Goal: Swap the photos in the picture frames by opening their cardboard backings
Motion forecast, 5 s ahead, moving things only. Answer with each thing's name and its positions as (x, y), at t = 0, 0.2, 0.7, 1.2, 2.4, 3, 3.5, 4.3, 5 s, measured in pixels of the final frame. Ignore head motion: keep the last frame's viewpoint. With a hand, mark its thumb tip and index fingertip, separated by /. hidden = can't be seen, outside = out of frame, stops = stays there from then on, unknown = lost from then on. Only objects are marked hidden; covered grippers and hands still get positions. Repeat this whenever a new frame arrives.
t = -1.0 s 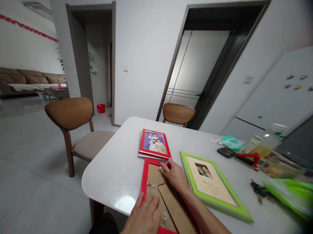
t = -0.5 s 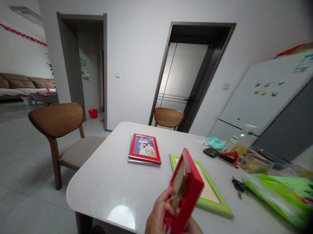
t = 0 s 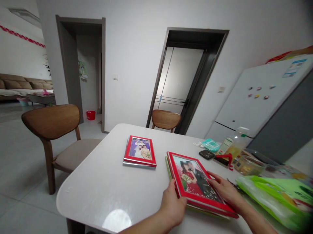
red picture frame for purple photo: (140, 150) (140, 150) (147, 165) (142, 207) (140, 206) (140, 206) (140, 208) (145, 206) (143, 204)
cardboard backing of red frame: hidden hidden hidden (143, 205) (140, 206) (137, 204) (141, 202) (85, 196) (85, 196)
purple wedding photo with cream paper back: (140, 149) (140, 149) (147, 163) hidden hidden hidden hidden (146, 205) (116, 194)
left hand: (188, 202)/(186, 183) (161, 178)/(161, 162) (147, 185)/(148, 172) (124, 202)/(124, 179) (121, 206)/(124, 181) (122, 205)/(124, 182) (130, 202)/(127, 185) (111, 205)/(113, 183) (91, 206)/(91, 187)
right hand: (208, 177)/(205, 172) (204, 178)/(202, 173) (152, 177)/(148, 168) (132, 232)/(123, 213) (139, 179)/(138, 178) (141, 228)/(136, 224) (151, 209)/(146, 190) (166, 202)/(170, 186) (164, 206)/(166, 193)

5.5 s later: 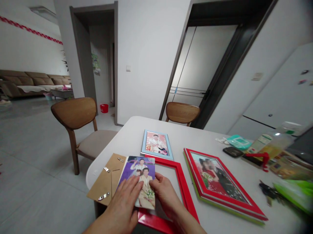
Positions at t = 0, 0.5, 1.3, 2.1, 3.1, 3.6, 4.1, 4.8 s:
red picture frame for purple photo: (165, 192) (165, 192) (164, 191) (162, 191) (162, 188) (160, 188) (160, 187) (159, 189)
cardboard backing of red frame: (111, 180) (111, 180) (117, 181) (169, 191) (163, 188) (160, 185) (159, 184) (158, 187)
purple wedding photo with cream paper back: (138, 181) (163, 181) (164, 190) (153, 173) hidden hidden hidden hidden
left hand: (131, 210)/(145, 183) (151, 186)/(145, 168) (99, 198)/(112, 180) (168, 218)/(164, 195) (159, 233)/(154, 212) (156, 229)/(153, 209) (155, 230)/(153, 204) (152, 231)/(150, 211)
right hand: (147, 180)/(144, 168) (176, 177)/(173, 166) (177, 183)/(178, 181) (181, 223)/(175, 188) (175, 184)/(170, 176) (168, 204)/(162, 190) (158, 195)/(152, 185) (155, 166)/(153, 166)

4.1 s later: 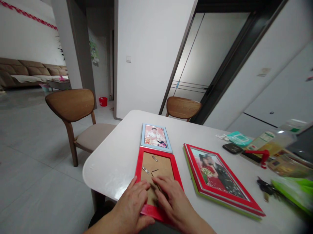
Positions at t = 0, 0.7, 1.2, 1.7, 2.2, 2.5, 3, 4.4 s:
red picture frame for purple photo: (158, 182) (157, 184) (158, 183) (204, 175) (221, 169) stops
purple wedding photo with cream paper back: hidden hidden hidden (205, 174) (221, 168) stops
light blue picture frame: (156, 137) (156, 137) (156, 137) (156, 137) (157, 136) (156, 141) (161, 185) (158, 186)
left hand: (152, 225)/(151, 199) (149, 226)/(148, 206) (151, 219)/(147, 202) (214, 231)/(197, 188) (167, 157)/(168, 147) (162, 157)/(160, 153) (161, 215)/(169, 201) (157, 229)/(145, 208)
right hand: (156, 191)/(150, 180) (153, 161)/(151, 161) (169, 151)/(166, 154) (213, 174)/(197, 169) (231, 166)/(230, 170) (229, 163)/(230, 160) (195, 184)/(190, 173) (145, 173)/(143, 173)

